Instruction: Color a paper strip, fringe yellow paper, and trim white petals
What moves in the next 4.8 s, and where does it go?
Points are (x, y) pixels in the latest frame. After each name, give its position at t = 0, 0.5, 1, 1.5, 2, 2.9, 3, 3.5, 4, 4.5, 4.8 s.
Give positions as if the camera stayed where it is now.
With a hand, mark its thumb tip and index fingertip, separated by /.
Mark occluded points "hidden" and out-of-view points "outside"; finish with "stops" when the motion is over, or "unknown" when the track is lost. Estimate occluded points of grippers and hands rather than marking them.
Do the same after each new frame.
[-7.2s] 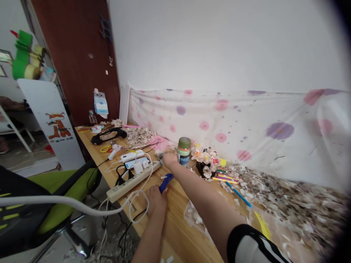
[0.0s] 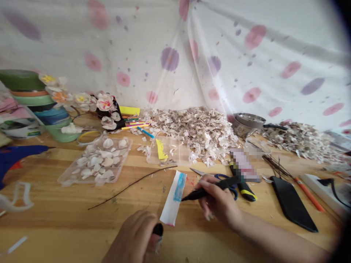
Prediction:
black marker with teal end: (213, 188) (205, 184) (200, 185) (197, 183) (199, 178) (205, 169) (207, 169) (200, 185) (201, 177) (204, 169) (205, 177)
right hand: (205, 179)/(200, 189) (188, 187)/(190, 190) (181, 189)/(185, 194) (179, 189)/(184, 194) (181, 182)/(187, 187) (188, 168)/(193, 174) (190, 167)/(196, 174) (181, 191)/(183, 194) (182, 180)/(187, 184) (185, 169)/(191, 175) (187, 176)/(192, 183)

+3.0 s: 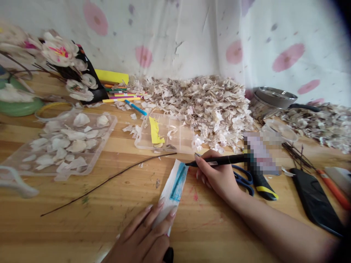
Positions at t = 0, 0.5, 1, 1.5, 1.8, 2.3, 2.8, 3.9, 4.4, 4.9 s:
black marker with teal end: (219, 161) (208, 183) (210, 171) (214, 160) (216, 172) (210, 183) (217, 164) (217, 188) (219, 174) (219, 192)
left hand: (168, 247)/(170, 233) (159, 241)/(168, 233) (164, 244)/(172, 228) (162, 246)/(170, 232) (164, 245)/(169, 234) (161, 243)/(169, 231) (157, 241)/(171, 229) (164, 245)/(169, 234) (155, 245)/(169, 233) (162, 243)/(169, 232)
right hand: (195, 156)/(202, 165) (180, 190)/(183, 193) (183, 174)/(189, 178) (188, 159)/(195, 166) (191, 169)/(196, 178) (183, 188)/(186, 192) (191, 164)/(196, 171) (187, 189)/(191, 194) (190, 177)/(195, 182) (188, 195)/(191, 200)

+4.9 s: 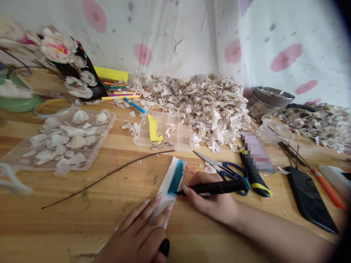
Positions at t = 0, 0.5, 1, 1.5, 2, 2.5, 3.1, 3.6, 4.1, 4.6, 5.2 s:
black marker with teal end: (215, 188) (218, 184) (215, 190) (216, 183) (209, 186) (209, 178) (213, 184) (210, 184) (213, 173) (209, 186) (216, 173)
white paper strip with blue patch: (169, 190) (169, 190) (169, 191) (169, 191) (168, 191) (168, 190) (160, 195) stops
left hand: (159, 236)/(166, 226) (163, 240)/(167, 229) (150, 234)/(166, 227) (151, 233)/(166, 226) (153, 234)/(167, 227) (150, 235)/(168, 224) (160, 250)/(164, 231) (159, 247)/(164, 230) (157, 248)/(165, 227) (160, 248)/(166, 227) (157, 249)/(164, 227)
right hand: (185, 191)/(188, 196) (188, 183)/(191, 189) (184, 191)/(189, 197) (185, 185)/(189, 191) (180, 189)/(184, 192) (181, 181)/(186, 186) (185, 184)/(189, 189) (181, 186)/(184, 189) (186, 173)/(191, 177) (181, 188)/(183, 191) (188, 170)/(193, 177)

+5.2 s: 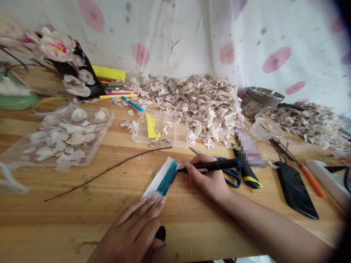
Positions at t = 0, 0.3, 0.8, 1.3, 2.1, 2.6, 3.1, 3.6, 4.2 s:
black marker with teal end: (210, 166) (210, 163) (211, 167) (217, 173) (224, 181) (220, 176) (219, 174) (222, 176) (220, 172)
black marker cap: (161, 233) (162, 257) (166, 241) (172, 235) (180, 222) stops
white paper strip with blue patch: (158, 188) (163, 205) (166, 205) (168, 195) (172, 188) (172, 187) stops
left hand: (156, 234)/(162, 217) (149, 254)/(162, 237) (166, 244)/(167, 222) (173, 242)/(168, 223) (179, 223)/(179, 214) stops
right hand: (184, 164)/(189, 170) (189, 158)/(193, 168) (189, 164)/(193, 173) (190, 173)/(194, 180) (193, 178)/(198, 185) (192, 176)/(196, 183) (193, 174)/(197, 180) (195, 176)/(199, 182) (195, 172)/(198, 178)

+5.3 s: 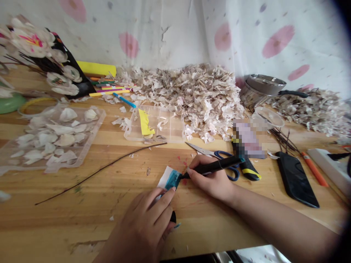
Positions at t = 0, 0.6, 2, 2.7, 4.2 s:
black marker with teal end: (214, 167) (211, 163) (214, 165) (219, 168) (223, 177)
black marker cap: (173, 217) (173, 216) (164, 201) (164, 157) (164, 163)
white paper strip with blue patch: (167, 183) (167, 182) (170, 187) (152, 206) (152, 204)
left hand: (173, 219)/(174, 209) (172, 217)/(174, 208) (160, 202)/(170, 191) (175, 167)/(167, 159) (174, 169)/(166, 167)
right hand: (188, 170)/(192, 174) (185, 168)/(190, 172) (190, 163)/(190, 164) (195, 171)/(195, 172) (194, 182)/(193, 182)

